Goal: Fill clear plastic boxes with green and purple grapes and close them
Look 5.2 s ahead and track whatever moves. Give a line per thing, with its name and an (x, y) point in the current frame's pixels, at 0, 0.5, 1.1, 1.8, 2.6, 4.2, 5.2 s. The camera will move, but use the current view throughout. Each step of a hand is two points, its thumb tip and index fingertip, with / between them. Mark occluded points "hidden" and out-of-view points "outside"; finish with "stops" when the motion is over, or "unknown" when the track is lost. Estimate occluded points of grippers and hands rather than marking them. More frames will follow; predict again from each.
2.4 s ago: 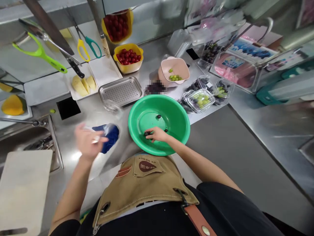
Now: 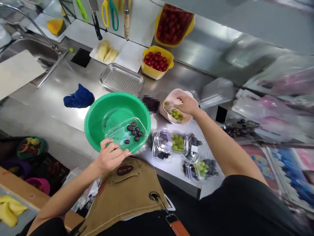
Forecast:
clear plastic box base: (126, 136) (132, 141) (140, 147) (147, 143) (153, 140) (145, 148) (150, 188)
handful of purple grapes: (134, 131) (141, 135) (148, 139) (155, 138) (161, 136) (151, 143) (161, 188)
handful of green grapes: (176, 115) (164, 109) (167, 113) (146, 145) (146, 142) (138, 153) (142, 186)
right hand: (173, 107)/(176, 100) (166, 113)/(166, 108) (170, 123)/(166, 119) (156, 136)/(147, 129) unknown

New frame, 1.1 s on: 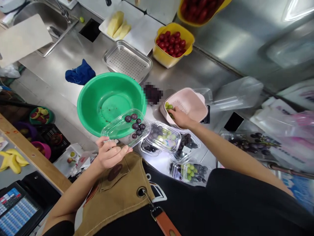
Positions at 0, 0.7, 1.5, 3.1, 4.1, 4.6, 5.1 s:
clear plastic box base: (126, 130) (135, 129) (143, 127) (131, 133) (126, 170) (156, 185) (150, 174)
handful of purple grapes: (136, 125) (144, 126) (151, 125) (138, 130) (136, 173) (166, 191) (160, 170)
handful of green grapes: (170, 107) (133, 131) (135, 128) (124, 137) (119, 168) (150, 181) (143, 174)
left hand: (129, 144)/(128, 149) (138, 143)/(137, 147) (131, 132)/(128, 120) (118, 136)/(117, 129) (115, 159)/(119, 152) (153, 183)/(149, 166) (139, 177)/(134, 165)
right hand: (170, 118)/(168, 113) (141, 121)/(136, 113) unknown

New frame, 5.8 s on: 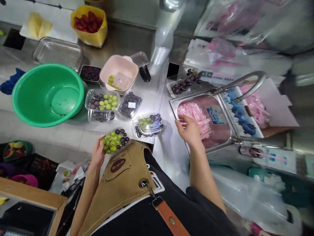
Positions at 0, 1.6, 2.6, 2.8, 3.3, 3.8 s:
clear plastic box base: (115, 141) hidden (119, 129) (115, 126) (112, 153) (117, 167)
clear plastic lid: hidden hidden hidden (132, 57) (120, 143) (122, 158)
handful of purple grapes: (123, 136) hidden (127, 122) (121, 119) (124, 140) (128, 166)
handful of green grapes: (111, 142) hidden (116, 133) (114, 130) (113, 150) (118, 160)
right hand: (175, 120)/(175, 117) (156, 41)/(175, 22) unknown

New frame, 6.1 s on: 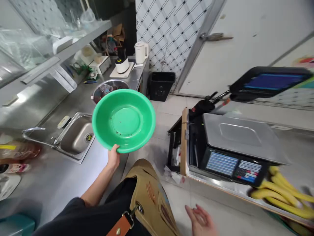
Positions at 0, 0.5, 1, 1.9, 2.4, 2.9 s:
green plastic basin: (124, 121) (104, 137) hidden hidden hidden outside
left hand: (119, 144)/(116, 142) (118, 158)/(122, 164) outside unknown
right hand: (189, 204)/(197, 206) (186, 174)/(183, 176) outside unknown

